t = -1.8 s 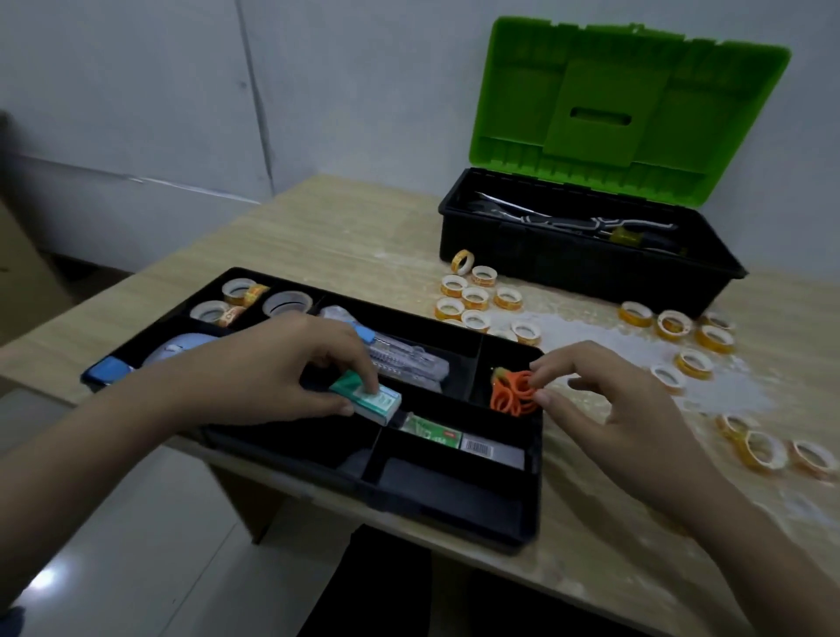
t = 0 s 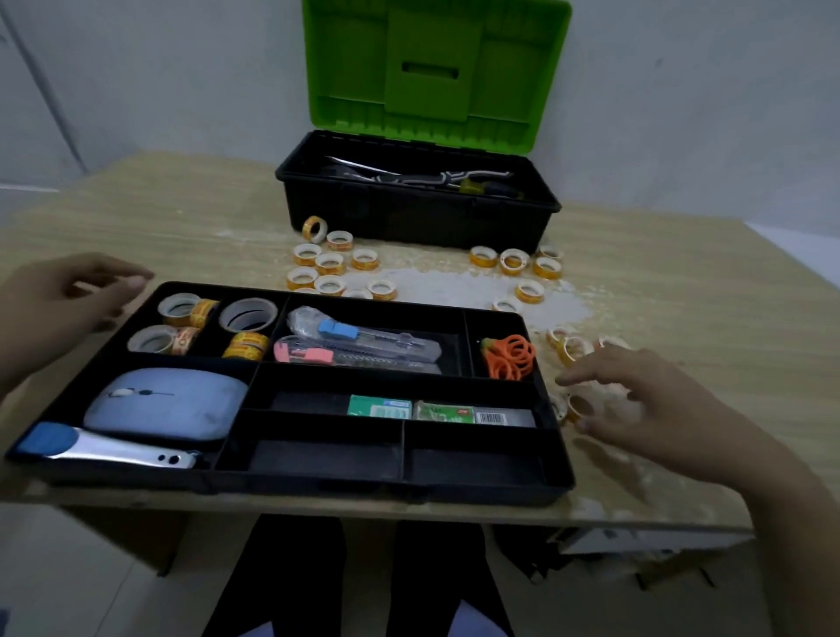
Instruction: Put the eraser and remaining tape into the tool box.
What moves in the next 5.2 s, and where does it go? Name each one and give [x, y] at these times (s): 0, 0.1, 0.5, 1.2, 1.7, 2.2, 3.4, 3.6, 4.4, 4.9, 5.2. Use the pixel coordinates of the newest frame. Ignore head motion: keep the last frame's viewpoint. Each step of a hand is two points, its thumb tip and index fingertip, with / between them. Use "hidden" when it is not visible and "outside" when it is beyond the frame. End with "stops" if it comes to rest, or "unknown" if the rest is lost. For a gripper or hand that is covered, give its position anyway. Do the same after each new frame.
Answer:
small yellow tape roll: [583, 410] [583, 410] [611, 413] [439, 447] [430, 461] stops
small yellow tape roll: [575, 349] [575, 349] [575, 349] [575, 349] [575, 349] [579, 351] [513, 431] [482, 464] [476, 466] stops
small yellow tape roll: [559, 338] [559, 338] [559, 338] [559, 338] [559, 338] [559, 338] [534, 302] [458, 363] [524, 473] stops
small yellow tape roll: [613, 347] [613, 347] [613, 347] [613, 347] [613, 347] [613, 347] [613, 347] [613, 347] [613, 347] [580, 366] [568, 389]
right hand: [572, 425]/[552, 387] [565, 430]/[546, 395] [583, 449]/[553, 396] [444, 475]/[411, 440] [452, 477]/[450, 478] [585, 365]/[566, 352] [541, 436]/[525, 437] [507, 475]/[495, 490] [622, 373]/[617, 377] [569, 362]/[582, 372] [543, 397]/[568, 401]

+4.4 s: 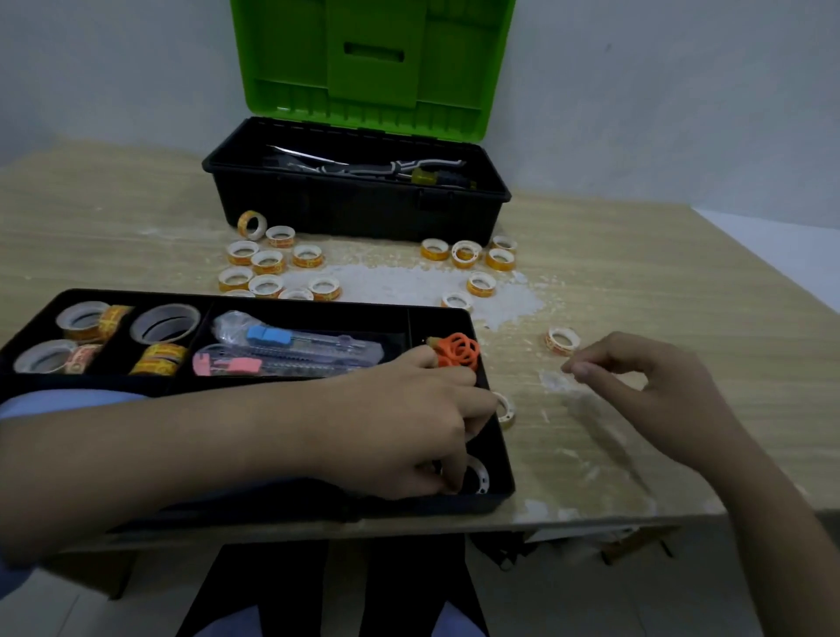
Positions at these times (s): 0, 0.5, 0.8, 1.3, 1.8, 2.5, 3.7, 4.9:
black compartment tray: [236, 405] [236, 405] [236, 405] [236, 405] [236, 405] [236, 405] [280, 413] [291, 431]
small yellow tape roll: [563, 341] [530, 361] [519, 385] [244, 417] [211, 480] [200, 477] [203, 513] [203, 513]
small yellow tape roll: [503, 410] [503, 410] [505, 412] [265, 453] [228, 485] [238, 476] [264, 508] [264, 508]
small yellow tape roll: [324, 289] [324, 289] [324, 289] [324, 289] [324, 289] [324, 289] [324, 289] [288, 279]
left hand: [450, 489]/[447, 491] [458, 410]/[465, 409] [421, 379]/[441, 375] [152, 386]/[199, 361] [148, 485]/[165, 473] [176, 508]/[162, 518] [147, 298]/[175, 291] [179, 304]/[183, 309]
right hand: [570, 367]/[564, 371] [518, 357]/[531, 367] [493, 395]/[517, 398] [243, 422]/[244, 411] [217, 465]/[200, 461] [259, 486]/[262, 486] [348, 319]/[314, 299] [285, 275]/[303, 268]

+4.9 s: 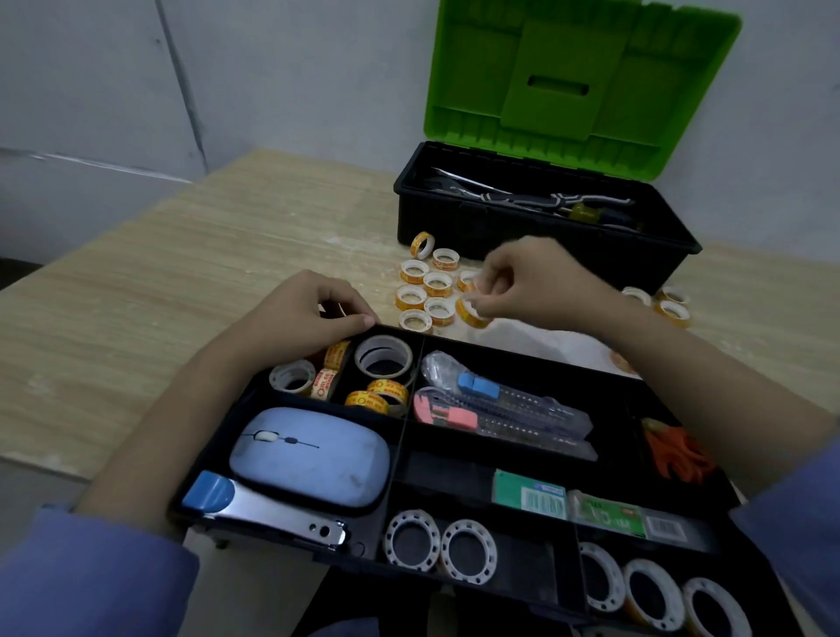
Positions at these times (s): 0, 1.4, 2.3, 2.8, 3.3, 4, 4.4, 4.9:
small yellow tape roll: [474, 311] [472, 482] [472, 482] [472, 482] [472, 482] hidden hidden hidden
small yellow tape roll: [440, 311] [440, 311] [468, 307] [440, 466] [430, 468] [479, 472] stops
small yellow tape roll: [416, 322] [416, 322] [420, 314] [423, 394] [449, 421] [428, 464] stops
left hand: [373, 320]/[379, 326] [382, 324]/[380, 329] [412, 327]/[424, 315] [415, 411]/[417, 403] [436, 434]/[443, 426] [438, 471]/[420, 465] [433, 459]/[421, 452] [415, 311]/[422, 302]
right hand: [469, 306]/[486, 302] [518, 324]/[507, 328] [474, 321]/[472, 313] [463, 473]/[458, 468] [487, 424]/[482, 394] [504, 481]/[492, 484] [502, 483]/[486, 476] [461, 306]/[440, 275]

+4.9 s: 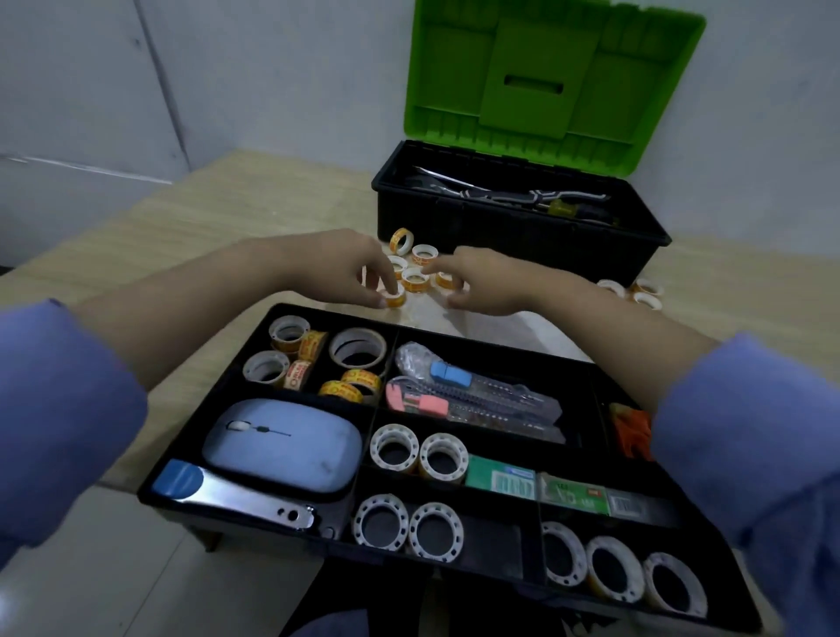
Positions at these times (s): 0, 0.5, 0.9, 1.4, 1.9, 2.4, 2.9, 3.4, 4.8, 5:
small yellow tape roll: [415, 280] [432, 278] [460, 377] [380, 516] stops
small yellow tape roll: [391, 294] [394, 295] [424, 279] [390, 424] [427, 470] [435, 521] stops
small yellow tape roll: [602, 348] [602, 348] [602, 348] [602, 348] [602, 348] [602, 348] [602, 348] [597, 345] [496, 531] [503, 545]
small yellow tape roll: [573, 285] [573, 285] [573, 285] [573, 285] [573, 285] [573, 285] [573, 285] [583, 283] [494, 442] [494, 461]
left hand: [391, 301]/[399, 293] [388, 303]/[396, 293] [418, 289]/[418, 281] [381, 450]/[389, 437] [420, 497]/[430, 481] [391, 504]/[409, 474] [463, 361]/[472, 358] [576, 291]/[584, 274] [480, 469]/[478, 455] [469, 494]/[467, 478]
right hand: [438, 297]/[418, 267] [432, 285]/[432, 280] [471, 399]/[471, 390] [407, 535]/[399, 537] [454, 494]/[429, 478] [455, 552]/[436, 546] [624, 326]/[613, 320] [604, 362]/[596, 350] [516, 563]/[507, 560] [536, 561]/[533, 547]

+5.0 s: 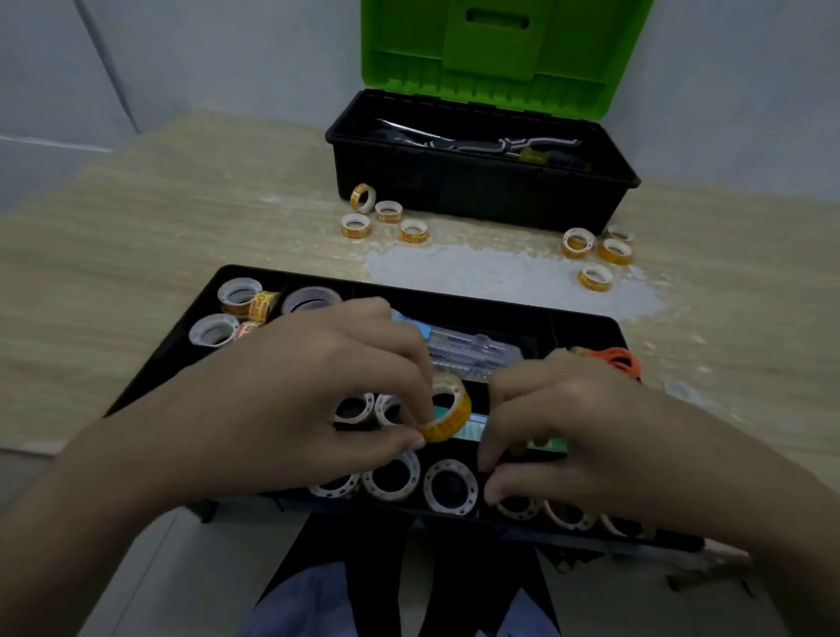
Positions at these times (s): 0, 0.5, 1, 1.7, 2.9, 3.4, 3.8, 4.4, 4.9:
small yellow tape roll: [444, 408] [465, 480] [454, 488] stops
small yellow tape roll: [595, 277] [595, 277] [595, 277] [598, 278] [593, 427] [540, 478] [542, 495] [532, 491] [521, 486]
small yellow tape roll: [577, 242] [577, 242] [577, 242] [577, 242] [524, 287] [497, 376] [544, 410] [609, 499] [578, 501]
left hand: [416, 441]/[418, 427] [441, 510]/[433, 509] [451, 489]/[447, 496] [556, 254]/[571, 244] [528, 292]/[525, 280] [499, 336]/[512, 337] [539, 365]/[551, 363] [566, 579]/[543, 506] [538, 550]/[509, 507]
right hand: [479, 499]/[482, 488] [582, 431]/[560, 434] [641, 397]/[611, 398] [604, 291]/[597, 282] [613, 443]/[590, 438] [557, 502]/[541, 503] [587, 457]/[591, 435] [588, 483]/[578, 465] [559, 483]/[567, 472]

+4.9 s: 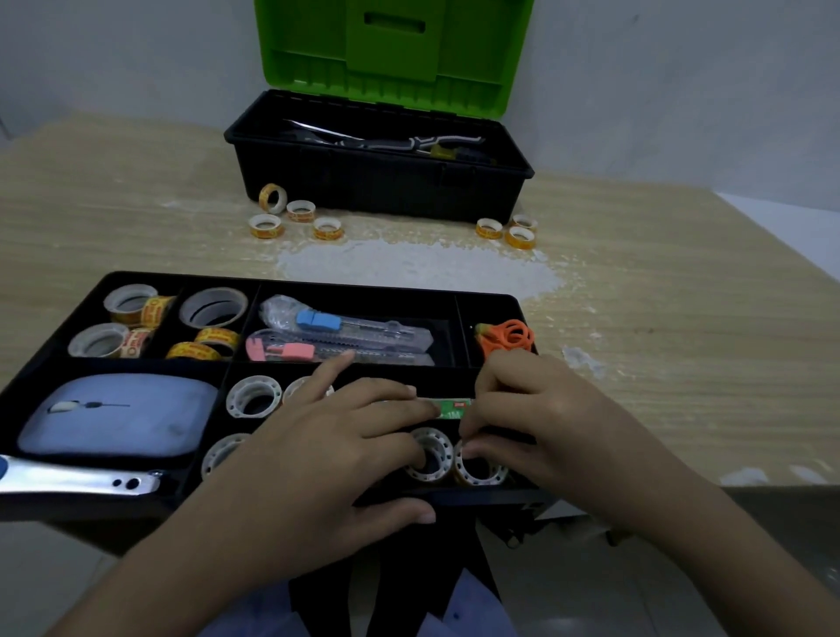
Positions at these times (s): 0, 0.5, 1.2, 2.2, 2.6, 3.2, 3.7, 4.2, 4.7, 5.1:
small yellow tape roll: [488, 229] [488, 229] [495, 223] [465, 233] [469, 300] [449, 350] [423, 353] [392, 320] [308, 303] [305, 369]
small yellow tape roll: [520, 236] [520, 236] [526, 244] [498, 268] stops
small yellow tape roll: [524, 222] [524, 222] [524, 222] [525, 218] [525, 228] [578, 330] [541, 449] [536, 455] stops
left hand: [441, 508]/[420, 477] [423, 511]/[436, 466] [486, 233]/[493, 217] [470, 243]/[467, 239] [499, 318]/[471, 310] [471, 427]/[496, 364] [439, 386]/[456, 320] [406, 361]/[423, 245] [219, 302]/[232, 241] [53, 304]/[89, 254]
right hand: [464, 447]/[471, 436] [504, 331]/[507, 338] [525, 257]/[529, 248] [526, 230]/[521, 225] [526, 233]/[524, 226] [610, 337]/[590, 333] [564, 464]/[560, 468] [471, 329]/[459, 311] [310, 288]/[317, 285] [282, 350]/[280, 349]

